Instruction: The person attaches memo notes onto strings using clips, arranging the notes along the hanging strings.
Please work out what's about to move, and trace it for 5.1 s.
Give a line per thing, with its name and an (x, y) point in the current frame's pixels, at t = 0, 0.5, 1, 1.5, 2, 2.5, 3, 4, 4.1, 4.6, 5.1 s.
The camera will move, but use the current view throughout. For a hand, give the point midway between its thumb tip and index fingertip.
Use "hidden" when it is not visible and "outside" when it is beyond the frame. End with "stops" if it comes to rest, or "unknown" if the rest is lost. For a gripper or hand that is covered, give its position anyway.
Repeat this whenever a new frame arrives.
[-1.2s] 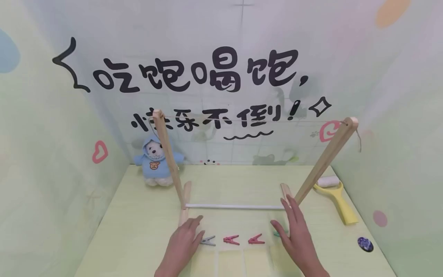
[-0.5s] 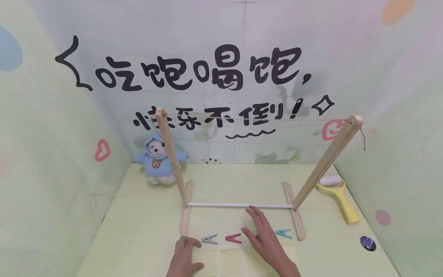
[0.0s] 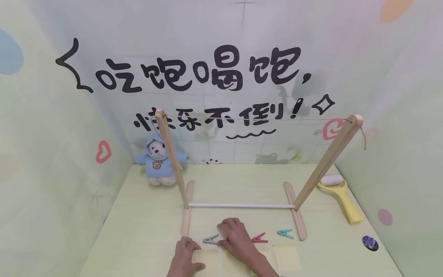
grey clothespin: (210, 240) (211, 240) (214, 236) (220, 217) (224, 188) (222, 136) (221, 107) (214, 110) (213, 111) (208, 116) (205, 119)
yellow memo note: (207, 262) (207, 262) (205, 258) (206, 237) (210, 203) (215, 153) (214, 136) (211, 130) stops
left hand: (204, 260) (203, 258) (199, 253) (202, 233) (202, 197) (205, 146) (203, 129) (199, 124) stops
right hand: (219, 237) (218, 241) (218, 236) (221, 217) (228, 189) (226, 137) (225, 101) (215, 105) (214, 106) (207, 112) (226, 116)

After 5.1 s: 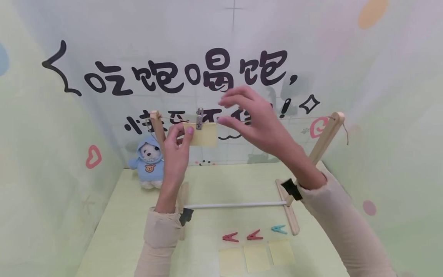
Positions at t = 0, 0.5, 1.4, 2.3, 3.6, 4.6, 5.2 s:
red clothespin: (230, 238) (230, 238) (230, 238) (230, 238) (232, 235) (241, 227) (246, 202)
yellow memo note: (232, 261) (232, 261) (232, 261) (232, 261) (228, 252) (226, 251) (228, 218)
left hand: (192, 128) (195, 137) (219, 251) (223, 261) (219, 256) (218, 252) (219, 219)
right hand: (220, 116) (269, 186) (283, 213) (237, 233) (237, 237) (241, 225) (249, 204)

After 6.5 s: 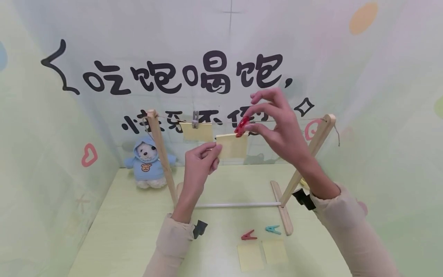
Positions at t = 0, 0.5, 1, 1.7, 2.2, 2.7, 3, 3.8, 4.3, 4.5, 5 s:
red clothespin: (242, 127) (239, 116) (234, 118) (230, 120) stops
yellow memo note: (232, 146) (232, 139) (232, 139) (231, 138) (230, 141) (230, 137) stops
right hand: (246, 121) (243, 109) (237, 113) (231, 117) (241, 119) (283, 167) (290, 191) (283, 208) (256, 228) (253, 233) (254, 238)

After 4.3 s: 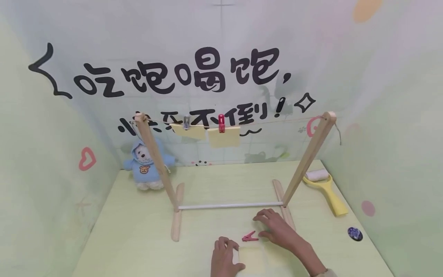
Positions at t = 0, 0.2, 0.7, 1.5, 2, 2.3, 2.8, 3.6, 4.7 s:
red clothespin: (250, 237) (250, 237) (250, 237) (251, 230) (257, 220) (261, 207) (271, 172) (272, 115) (264, 120)
yellow memo note: (253, 259) (253, 259) (251, 260) (250, 260) (246, 251) (247, 234) (252, 185) (261, 139) (260, 138)
left hand: (244, 260) (244, 260) (242, 258) (241, 259) (238, 250) (239, 232) (242, 182) (250, 138) (251, 134)
right hand: (256, 230) (254, 234) (255, 239) (254, 229) (258, 221) (264, 209) (276, 171) (279, 111) (267, 116)

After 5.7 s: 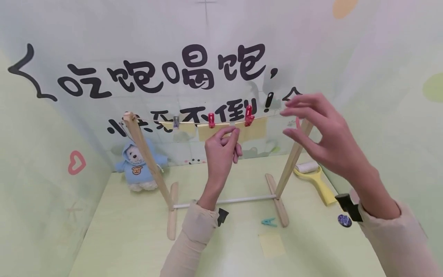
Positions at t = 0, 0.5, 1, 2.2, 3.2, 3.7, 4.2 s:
teal clothespin: (269, 222) (269, 222) (269, 222) (269, 222) (273, 220) (280, 213) (288, 196)
yellow memo note: (271, 245) (271, 245) (271, 245) (271, 245) (268, 237) (266, 233) (264, 214)
left hand: (241, 129) (247, 156) (259, 232) (265, 246) (260, 242) (260, 239) (257, 215)
right hand: (283, 123) (300, 181) (300, 208) (276, 225) (279, 224) (282, 211) (290, 197)

